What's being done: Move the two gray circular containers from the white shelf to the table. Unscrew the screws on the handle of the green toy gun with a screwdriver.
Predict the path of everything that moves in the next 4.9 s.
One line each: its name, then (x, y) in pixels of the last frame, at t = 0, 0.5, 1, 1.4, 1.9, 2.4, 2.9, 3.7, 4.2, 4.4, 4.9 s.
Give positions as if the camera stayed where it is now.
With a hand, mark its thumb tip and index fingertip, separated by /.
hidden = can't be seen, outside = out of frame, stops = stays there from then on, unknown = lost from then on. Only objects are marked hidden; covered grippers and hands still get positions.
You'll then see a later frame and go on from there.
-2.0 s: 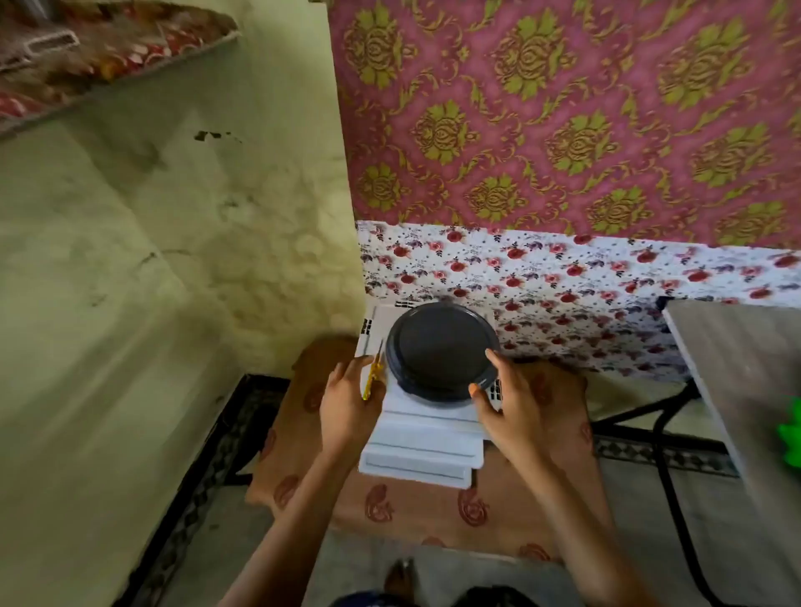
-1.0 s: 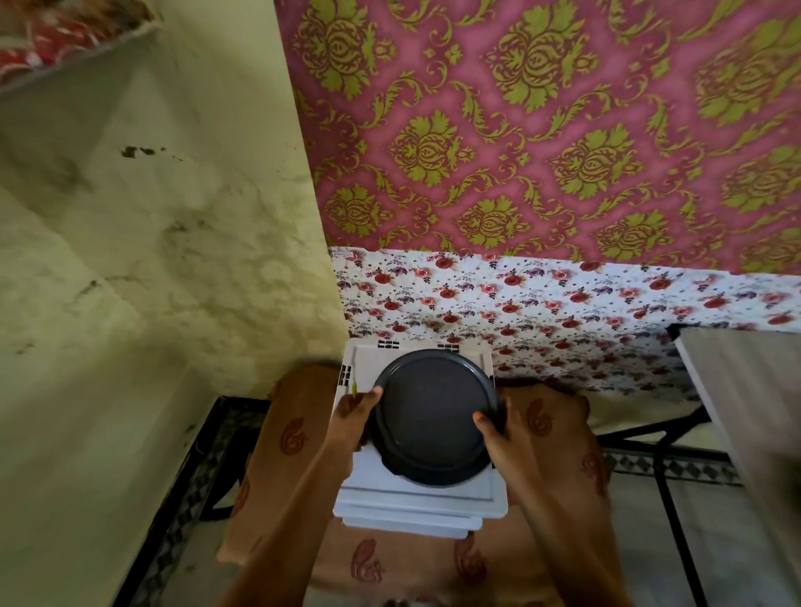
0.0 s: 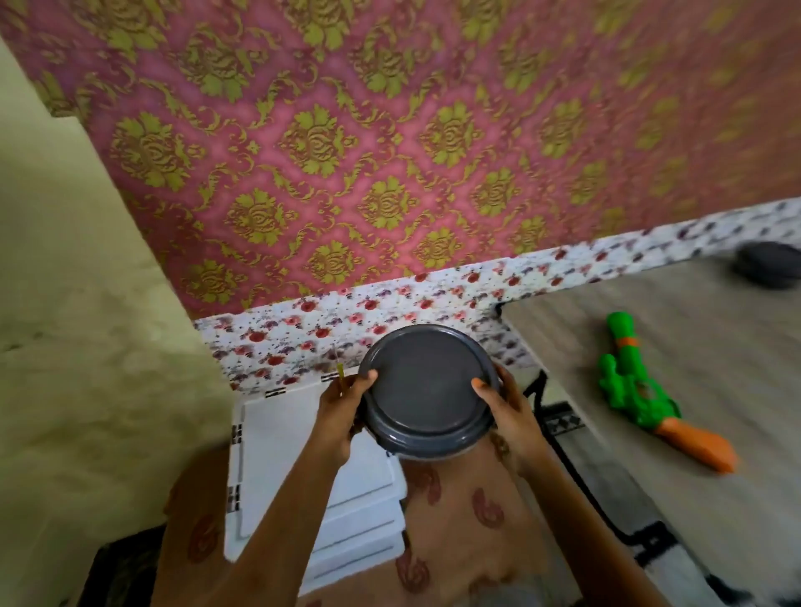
round gray lidded container: (427, 388) (714, 477) outside (791, 364) (763, 321) (779, 298) (758, 288) (702, 271) stops
small yellow screwdriver: (342, 377) (588, 433) (688, 415) (693, 330) (693, 304) (720, 290) (706, 281) (665, 266) (699, 300) (705, 315) (770, 359)
left hand: (374, 370)/(372, 372) (640, 442)/(627, 436) (730, 425)/(722, 433) (732, 338)/(715, 346) (712, 306)/(714, 311) (740, 290)/(730, 300) (723, 284)/(724, 289) (675, 268)/(675, 272) (706, 308)/(703, 302) (703, 325)/(717, 319) (767, 369)/(768, 363)
right hand: (471, 376)/(478, 360) (793, 478)/(786, 451) outside outside outside outside outside/(786, 278) (741, 262)/(731, 264) (752, 311)/(741, 300) (750, 321)/(736, 308) outside/(795, 341)

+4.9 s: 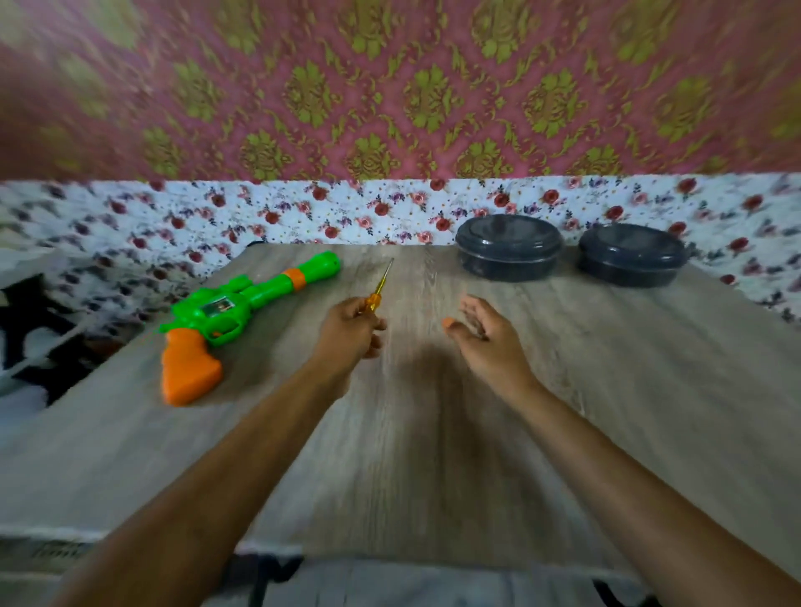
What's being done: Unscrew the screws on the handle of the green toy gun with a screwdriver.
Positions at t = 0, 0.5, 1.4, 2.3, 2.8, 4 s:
small yellow screwdriver: (376, 295) (187, 315) (198, 305) (408, 335) (405, 336) (381, 297)
green and orange toy gun: (233, 305) (233, 305) (254, 317) (456, 343) (454, 341) (483, 241)
left hand: (373, 312)/(384, 307) (215, 331)/(207, 347) (226, 313)/(197, 335) (431, 334)/(404, 343) (434, 352)/(399, 346) (384, 305)/(370, 285)
right hand: (443, 318)/(455, 291) (302, 353)/(322, 320) (243, 337)/(274, 298) (455, 371)/(481, 331) (455, 364)/(461, 369) (456, 328)/(452, 299)

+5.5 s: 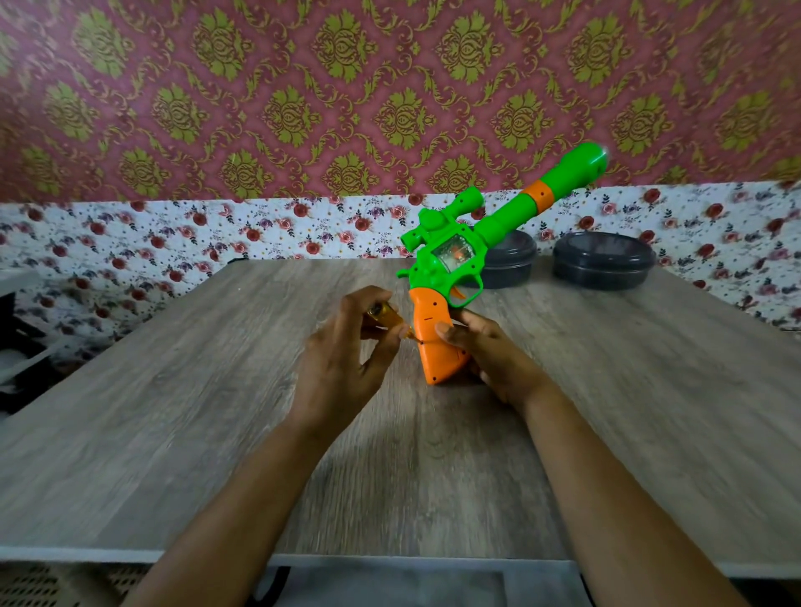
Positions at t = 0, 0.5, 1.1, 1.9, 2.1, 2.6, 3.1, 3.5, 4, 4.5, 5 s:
left hand: (406, 323)/(381, 290) (411, 328)/(409, 290) (400, 315)/(405, 289) (402, 321)/(382, 300) (398, 316)/(401, 291) (403, 318)/(381, 308) (391, 310)/(399, 280) (392, 314)/(386, 292) (396, 311)/(391, 284) (389, 311)/(400, 272) (397, 315)/(385, 290)

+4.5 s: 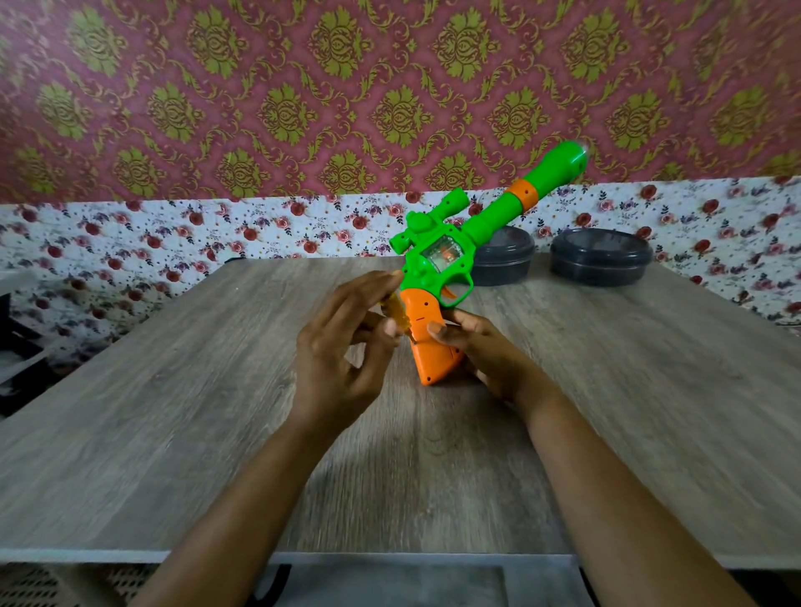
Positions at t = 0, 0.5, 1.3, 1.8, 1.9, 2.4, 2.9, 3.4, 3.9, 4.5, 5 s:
left hand: (388, 308)/(398, 269) (396, 312)/(384, 288) (393, 312)/(371, 286) (377, 297)/(375, 258) (388, 305)/(376, 285) (383, 302)/(389, 276) (399, 312)/(367, 296) (388, 305)/(388, 274) (386, 307)/(395, 275) (390, 305)/(390, 274) (381, 302)/(369, 283)

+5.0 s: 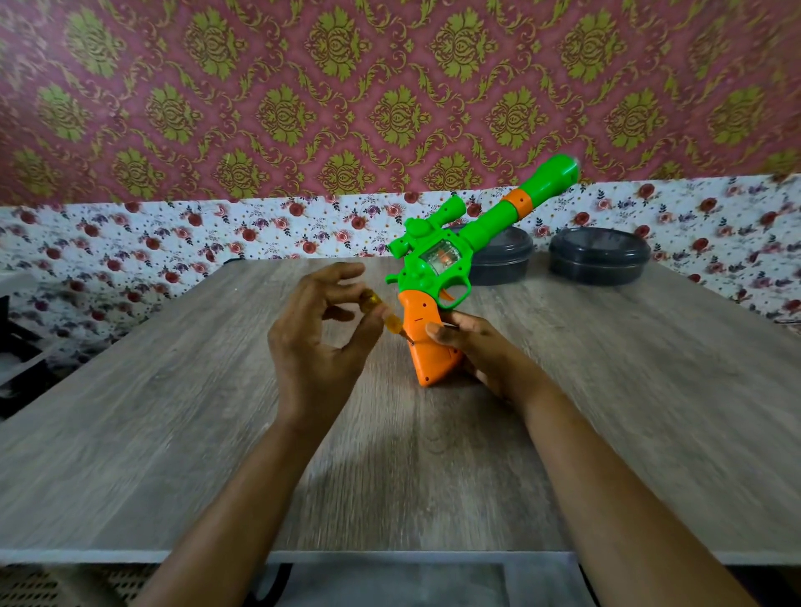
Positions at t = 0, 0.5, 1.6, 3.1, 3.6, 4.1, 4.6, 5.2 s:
left hand: (380, 302)/(367, 282) (376, 304)/(385, 264) (397, 310)/(383, 272) (373, 299)/(384, 270) (392, 304)/(379, 288) (392, 313)/(364, 304) (384, 306)/(384, 266) (391, 310)/(389, 301)

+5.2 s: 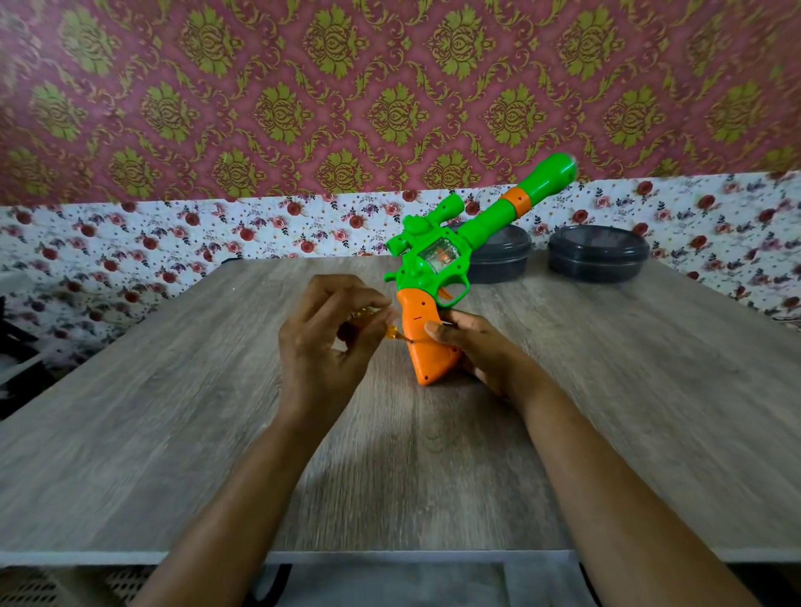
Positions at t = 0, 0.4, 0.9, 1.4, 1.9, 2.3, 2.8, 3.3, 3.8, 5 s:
small yellow screwdriver: (387, 329) (390, 322) (391, 319) (391, 325) (388, 315) (386, 323) (389, 310) (389, 321) (388, 325) (387, 332)
left hand: (389, 308)/(388, 299) (369, 312)/(392, 281) (382, 301)/(381, 272) (388, 305)/(361, 303) (365, 298)/(370, 271) (382, 301)/(344, 292) (359, 291)/(364, 264) (380, 298)/(379, 280) (390, 309)/(359, 299) (392, 309)/(358, 307)

